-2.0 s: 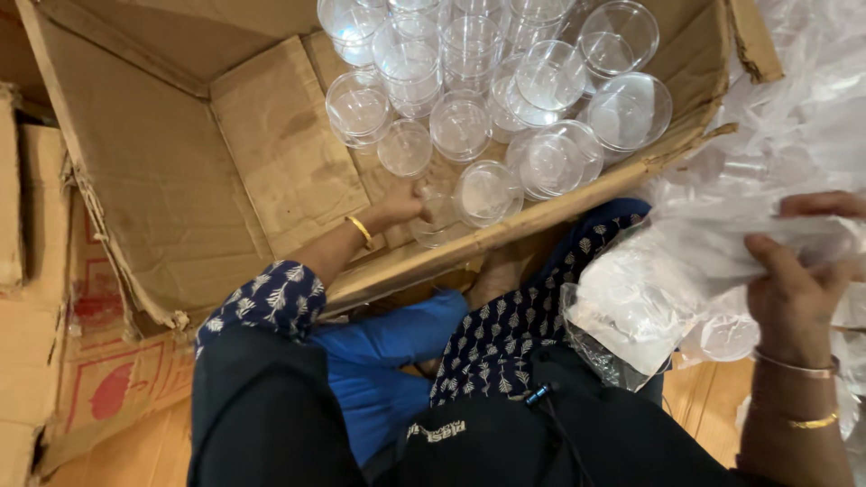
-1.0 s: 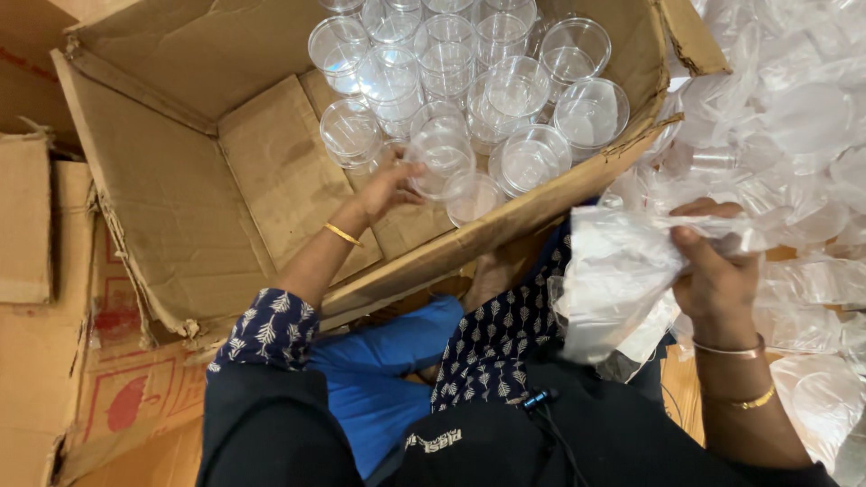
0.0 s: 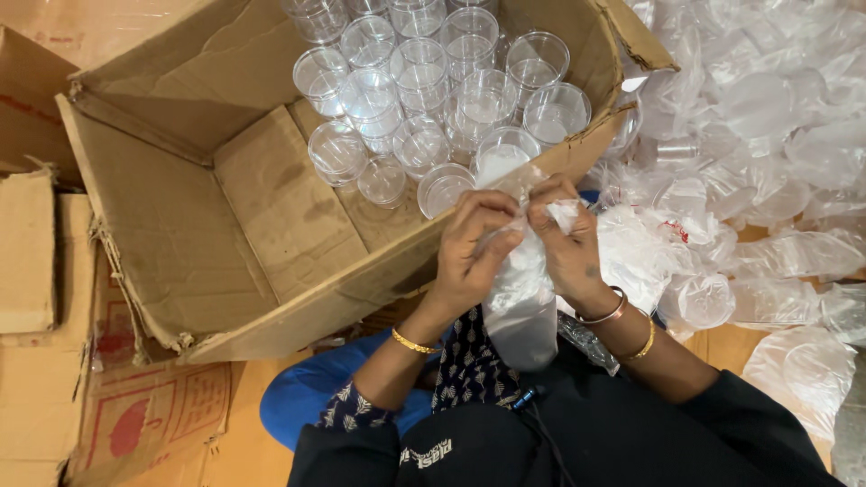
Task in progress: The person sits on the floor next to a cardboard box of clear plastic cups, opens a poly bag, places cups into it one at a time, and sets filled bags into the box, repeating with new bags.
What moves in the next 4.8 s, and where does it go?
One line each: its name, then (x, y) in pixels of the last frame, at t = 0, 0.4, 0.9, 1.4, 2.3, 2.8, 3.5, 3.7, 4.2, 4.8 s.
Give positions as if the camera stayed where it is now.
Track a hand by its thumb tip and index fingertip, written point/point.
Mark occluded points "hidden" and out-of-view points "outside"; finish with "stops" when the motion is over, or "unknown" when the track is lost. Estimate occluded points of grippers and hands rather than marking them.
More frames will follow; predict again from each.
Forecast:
bunch of thin poly bags: (525, 271) (527, 263) (521, 264) (604, 246) (562, 112) (574, 138) (603, 267) (599, 272) (622, 290) (635, 220)
clear plastic cup: (447, 192) (447, 192) (447, 192) (447, 192) (447, 201) (436, 181) (519, 191) (533, 201) (557, 282) (628, 313)
thin clear poly bag: hidden hidden hidden (491, 257) (454, 199) (440, 195) (527, 233) (543, 243) (554, 274) (622, 312)
left hand: (514, 238)/(509, 232) (508, 231)/(503, 211) (476, 209)/(481, 223) (430, 211)/(426, 196) (421, 194)/(429, 198) (408, 174)/(417, 169) (478, 173)/(487, 166) (494, 183)/(500, 184) (535, 264)/(545, 234) (609, 332)/(626, 314)
right hand: (532, 209)/(532, 218) (538, 198)/(544, 192) (548, 178)/(533, 195) (564, 186)/(592, 188) (466, 162)/(467, 162) (452, 139)/(449, 133) (568, 161)/(567, 165) (557, 167)/(557, 170) (564, 195)/(563, 195) (595, 287)/(594, 264)

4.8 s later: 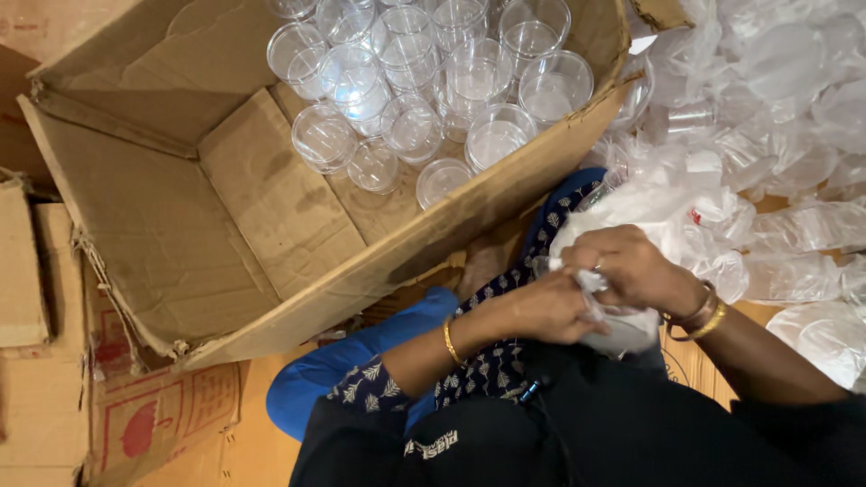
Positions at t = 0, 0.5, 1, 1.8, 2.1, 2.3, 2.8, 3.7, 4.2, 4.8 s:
bunch of thin poly bags: (629, 216) (659, 193) (696, 166) (603, 226) (582, 219) (569, 250) (551, 278) (680, 102) (685, 138) (624, 215)
clear plastic cup: (620, 318) (702, 172) hidden hidden hidden hidden hidden hidden hidden hidden
clear plastic cup: (445, 184) (445, 184) (450, 188) (502, 123) (517, 120) (517, 120) (517, 120) (487, 93) (508, 122) (571, 301)
thin clear poly bag: (616, 311) (708, 167) hidden hidden hidden hidden hidden hidden hidden hidden
thin clear poly bag: hidden hidden hidden hidden hidden hidden (545, 264) (515, 101) (531, 114) (569, 264)
left hand: (602, 330)/(620, 311) (410, 143)/(410, 143) (452, 192)/(435, 167) (483, 123)/(455, 113) (545, 184)/(533, 139) (585, 203)/(581, 191) (505, 185)/(510, 193) (476, 119)/(471, 119) (461, 114)/(484, 92) (542, 269)/(544, 248)
right hand: (587, 286)/(586, 264) (789, 139)/(802, 114) (711, 152)/(756, 113) (630, 171)/(657, 162) (622, 164)/(635, 156) (596, 179)/(601, 186) (594, 182)/(583, 188) (559, 114)/(560, 105) (594, 110)/(580, 79) (604, 143)/(578, 127)

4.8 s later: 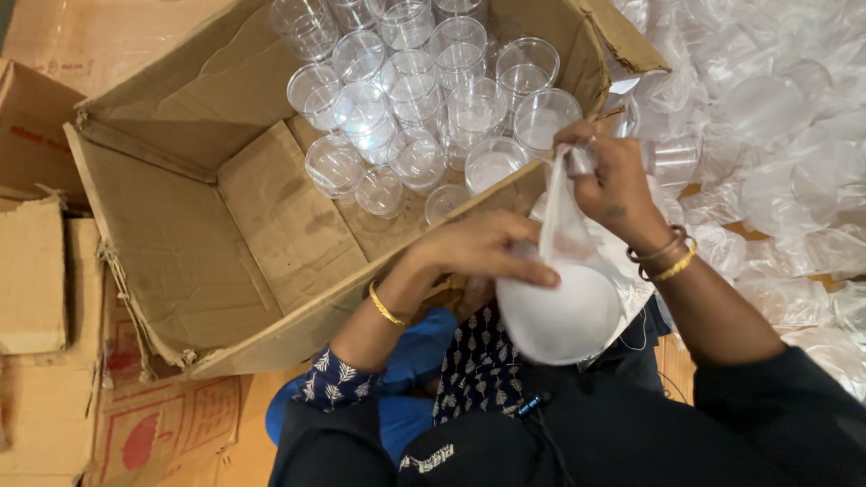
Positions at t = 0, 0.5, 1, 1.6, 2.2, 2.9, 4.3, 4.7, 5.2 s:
bunch of thin poly bags: (609, 230) (632, 202) (655, 174) (588, 231) (538, 261) (615, 284) (622, 241) (801, 171) (637, 171)
clear plastic cup: (558, 308) (725, 104) hidden hidden hidden hidden hidden hidden hidden
clear plastic cup: (448, 206) (448, 206) (460, 195) (461, 134) (496, 147) (496, 147) (543, 295) (705, 153) hidden
thin clear poly bag: (559, 277) (734, 104) hidden hidden hidden hidden hidden hidden hidden
thin clear poly bag: hidden hidden hidden hidden hidden (530, 274) (543, 281) (719, 153) hidden
left hand: (531, 280)/(536, 263) (432, 188)/(422, 171) (454, 219)/(436, 197) (437, 136)/(424, 124) (554, 213)/(546, 202) (477, 231)/(471, 210) (542, 275)/(572, 248) (454, 144)/(461, 136) (476, 129)/(475, 76)
right hand: (588, 163)/(563, 148) (783, 81)/(786, 52) (696, 146)/(716, 122) (614, 169)/(625, 169) (572, 188)/(569, 206) (581, 217)/(614, 222) (563, 170)/(538, 155) (801, 128)/(799, 116) (652, 168)/(704, 121)

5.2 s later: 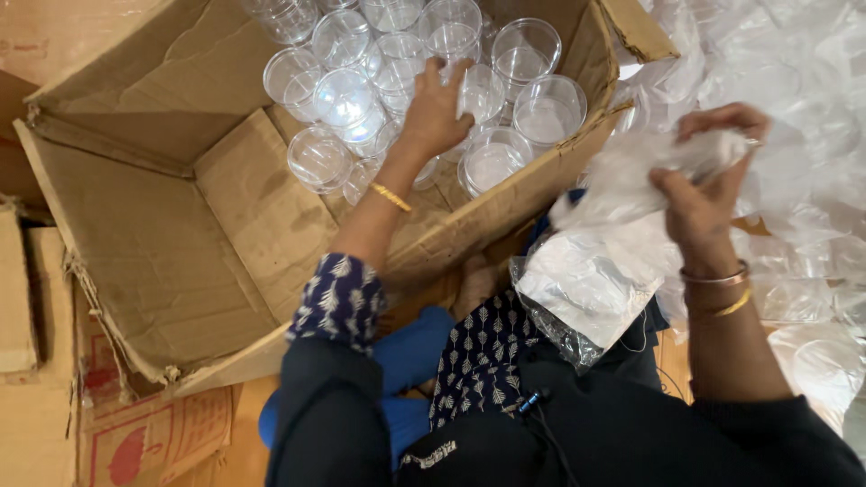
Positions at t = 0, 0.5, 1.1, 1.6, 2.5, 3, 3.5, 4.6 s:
bunch of thin poly bags: (643, 176) (582, 241) (563, 255) (565, 270) (649, 185) (606, 184) (609, 257) (672, 181)
clear plastic cup: (474, 95) (457, 102) (503, 146) (503, 146) (497, 136) (501, 151) (514, 178) hidden
thin clear poly bag: hidden hidden hidden (555, 269) (502, 190) (512, 176) (516, 218) hidden
left hand: (469, 122)/(467, 65) (466, 121)/(448, 62) (557, 223)/(553, 177) (507, 212)/(519, 222) (453, 141)/(447, 129) (465, 134)/(452, 127) (461, 173)/(501, 137) (491, 166)/(466, 137)
right hand: (659, 172)/(717, 123) (609, 183)/(624, 177) (610, 194)/(605, 202) (613, 192)/(599, 190) (562, 133)/(565, 114) (558, 114)/(546, 104) (586, 128)/(587, 127) (697, 170)/(763, 119)

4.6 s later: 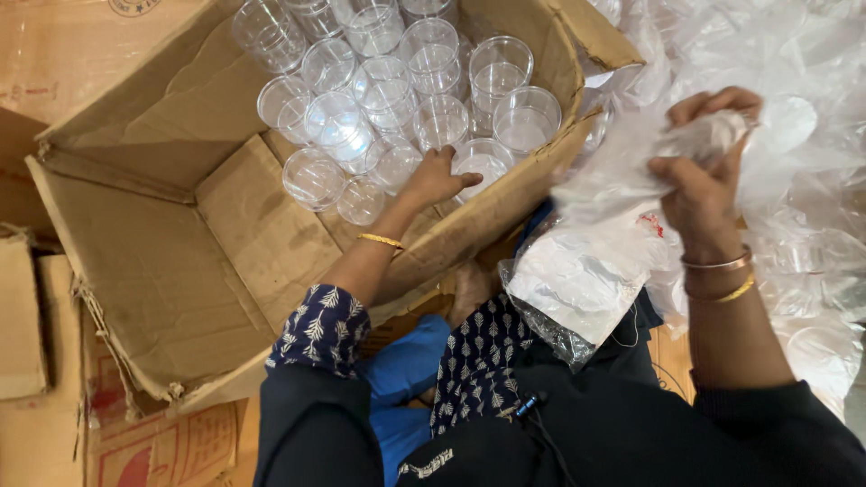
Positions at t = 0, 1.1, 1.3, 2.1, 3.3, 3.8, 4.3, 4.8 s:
bunch of thin poly bags: (636, 176) (576, 240) (584, 245) (579, 236) (644, 107) (631, 183) (613, 280) (841, 89)
clear plastic cup: (482, 166) (537, 110) (537, 110) (537, 110) (528, 106) (516, 105) (552, 312) hidden
thin clear poly bag: hidden hidden hidden hidden (520, 116) (495, 77) (555, 289) hidden
left hand: (476, 175)/(450, 150) (554, 174)/(551, 169) (566, 191)/(560, 183) (558, 190)/(557, 181) (484, 108)/(484, 94) (475, 102)/(463, 80) (543, 283)/(577, 255) (541, 187)/(548, 158)
right hand: (658, 164)/(711, 113) (602, 172)/(631, 160) (607, 182)/(643, 160) (600, 175)/(632, 151) (574, 99)/(581, 94) (581, 93)/(572, 78) (548, 155)/(539, 154) (794, 98)/(854, 43)

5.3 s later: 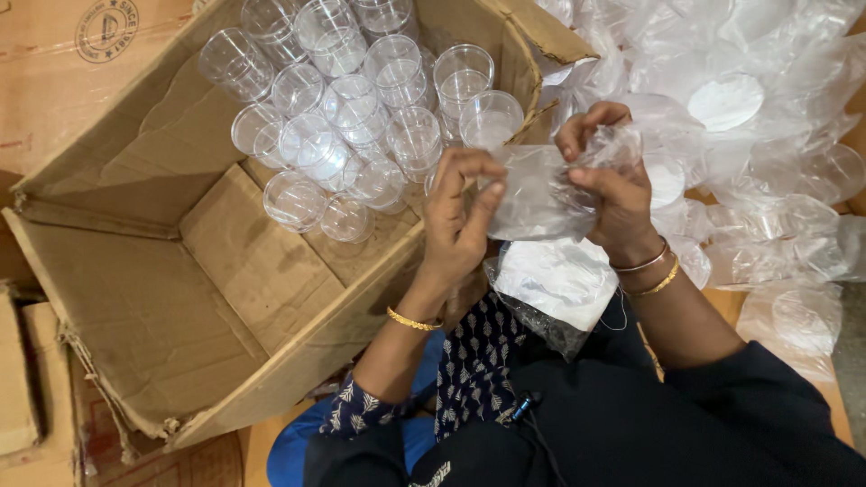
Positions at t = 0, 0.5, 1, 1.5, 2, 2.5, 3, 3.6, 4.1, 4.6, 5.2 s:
bunch of thin poly bags: (555, 189) (546, 199) (546, 191) (520, 197) (517, 176) (574, 257) (591, 29) (553, 61) (589, 108) (658, 82) (574, 165)
clear plastic cup: (491, 120) (491, 120) (491, 120) (491, 120) (491, 120) (491, 120) (488, 113) (480, 100) (501, 107) (566, 235) hidden
thin clear poly bag: hidden hidden hidden hidden (514, 227) (504, 254) (486, 113) (473, 68) (487, 118) (578, 208) hidden
left hand: (506, 188)/(502, 163) (508, 188)/(497, 194) (525, 189)/(519, 185) (485, 190)/(495, 199) (479, 226)/(482, 213) (441, 263)/(442, 237) (468, 123)/(469, 130) (440, 104)/(421, 84) (458, 139)/(467, 124) (556, 233)/(569, 198) (538, 201)/(528, 165)
right hand: (572, 177)/(590, 126) (552, 158)/(559, 152) (546, 164)/(554, 157) (544, 170)/(533, 189) (573, 161)/(561, 188) (563, 232)/(573, 231) (502, 100)/(504, 95) (526, 78)/(526, 71) (567, 95)/(568, 94) (626, 118)/(618, 106) (563, 180)/(564, 126)

